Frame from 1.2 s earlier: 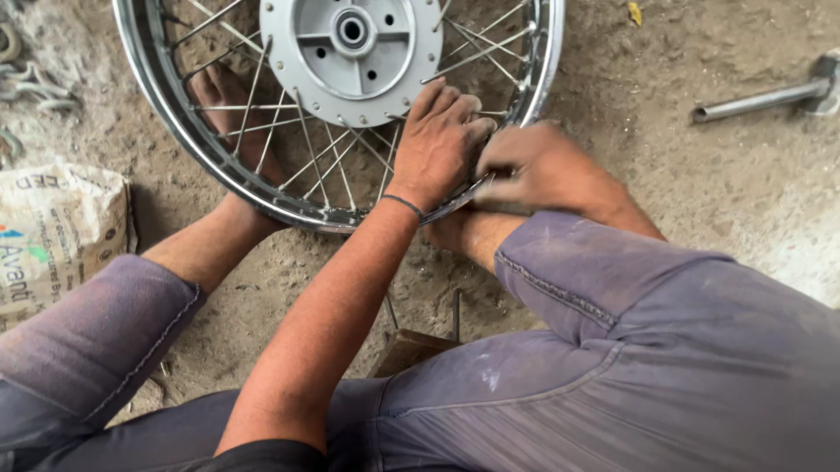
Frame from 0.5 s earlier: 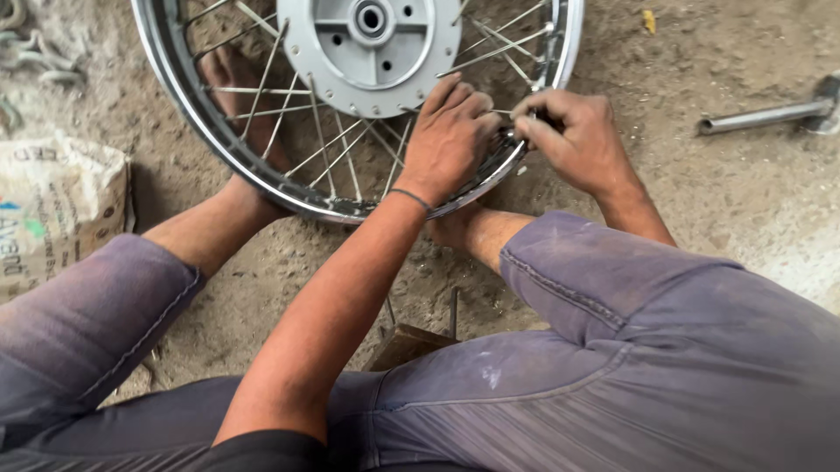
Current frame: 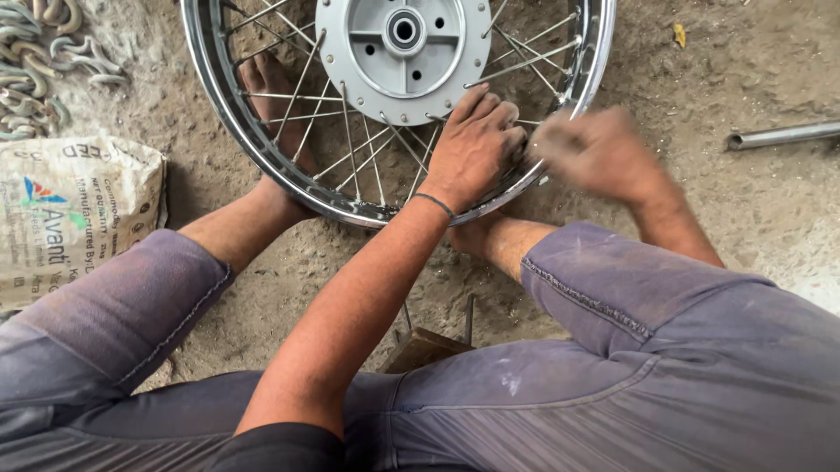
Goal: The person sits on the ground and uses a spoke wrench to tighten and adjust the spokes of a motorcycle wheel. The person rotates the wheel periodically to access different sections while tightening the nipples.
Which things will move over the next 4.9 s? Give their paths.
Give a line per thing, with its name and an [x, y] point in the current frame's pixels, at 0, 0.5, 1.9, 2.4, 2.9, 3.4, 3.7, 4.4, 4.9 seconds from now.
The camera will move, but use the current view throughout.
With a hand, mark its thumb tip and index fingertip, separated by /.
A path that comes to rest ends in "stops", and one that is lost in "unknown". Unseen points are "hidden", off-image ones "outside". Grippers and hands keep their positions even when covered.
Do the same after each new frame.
small metal spoke wrench: [528, 147] [518, 177] [544, 146] [540, 126] [545, 141] [514, 180] [548, 125] [520, 167] [517, 188]
right hand: [538, 149]/[541, 147] [517, 190]/[523, 174] [562, 144]/[566, 144] [542, 89]/[548, 88] [554, 125]/[558, 125] [508, 184]/[523, 176] [573, 102]/[560, 111] [517, 186]/[522, 178] [511, 208]/[518, 191]

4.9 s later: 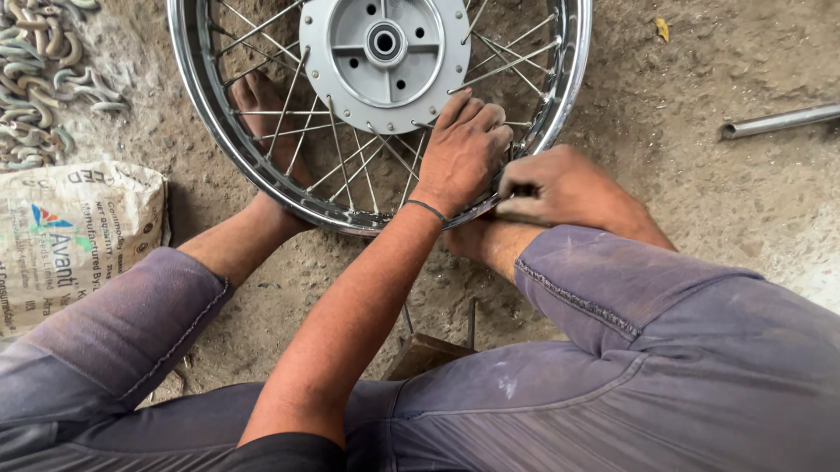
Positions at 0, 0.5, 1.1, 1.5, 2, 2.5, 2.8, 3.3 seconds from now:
small metal spoke wrench: [507, 187] [492, 189] [508, 178] [530, 137] [506, 160] [499, 176] [509, 178] [532, 118]
right hand: [502, 208]/[508, 191] [495, 210]/[500, 194] [507, 182]/[509, 176] [559, 118]/[554, 120] [523, 154]/[520, 153] [508, 183]/[509, 172] [508, 200]/[510, 184] [548, 107]/[540, 105]

